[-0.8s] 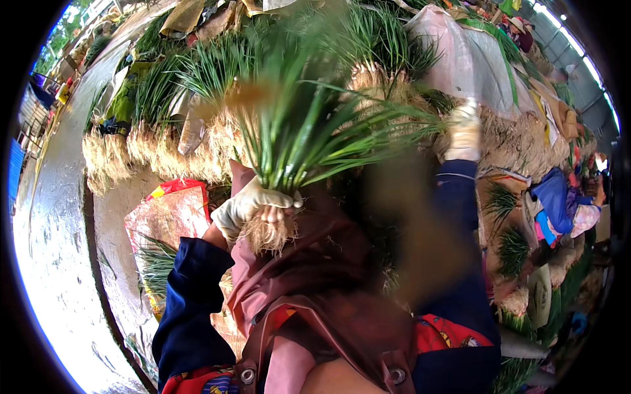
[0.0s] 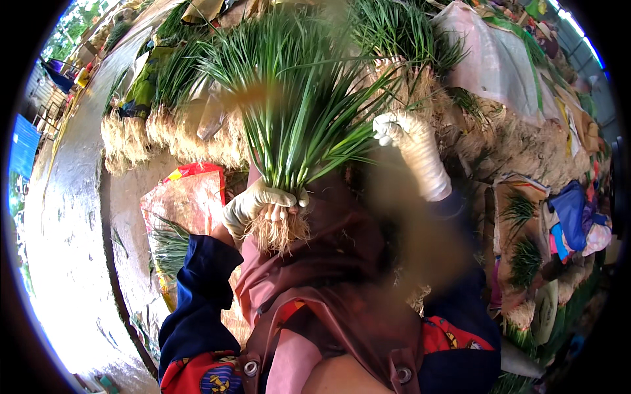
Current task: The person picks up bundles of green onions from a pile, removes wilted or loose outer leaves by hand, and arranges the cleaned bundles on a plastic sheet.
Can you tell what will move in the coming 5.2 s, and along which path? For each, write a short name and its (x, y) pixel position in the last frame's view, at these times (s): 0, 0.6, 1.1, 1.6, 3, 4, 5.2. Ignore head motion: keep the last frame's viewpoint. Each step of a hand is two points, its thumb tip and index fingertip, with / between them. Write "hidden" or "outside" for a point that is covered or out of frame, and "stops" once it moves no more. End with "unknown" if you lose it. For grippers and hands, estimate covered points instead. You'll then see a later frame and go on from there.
bunch of green onions: (288, 138) (296, 156) (291, 182) (297, 183) (283, 199) (291, 207) (296, 212)
left hand: (290, 201)/(298, 199) (240, 154)/(255, 127) (243, 174)/(258, 150) (244, 182)/(259, 158) (238, 192)/(254, 170) (232, 198)/(242, 177) (239, 195)/(249, 176)
right hand: (380, 126)/(375, 121) (522, 133)/(518, 126) (314, 201)/(328, 176) (282, 187)/(290, 186) (301, 147)/(303, 143) (347, 245)/(350, 243) (421, 224)/(426, 207)

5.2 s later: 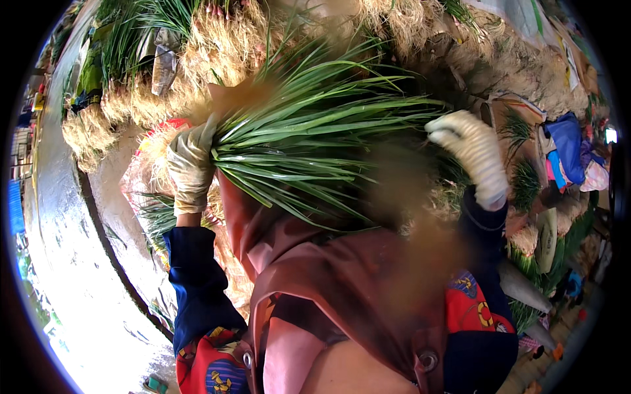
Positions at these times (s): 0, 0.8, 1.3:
bunch of green onions: (281, 143) (128, 211) (181, 226)
left hand: (209, 139)/(215, 114) (146, 206)/(149, 206) (195, 214)/(194, 210)
right hand: (434, 141)/(437, 121) (430, 60)/(415, 55) (400, 78)/(397, 86)

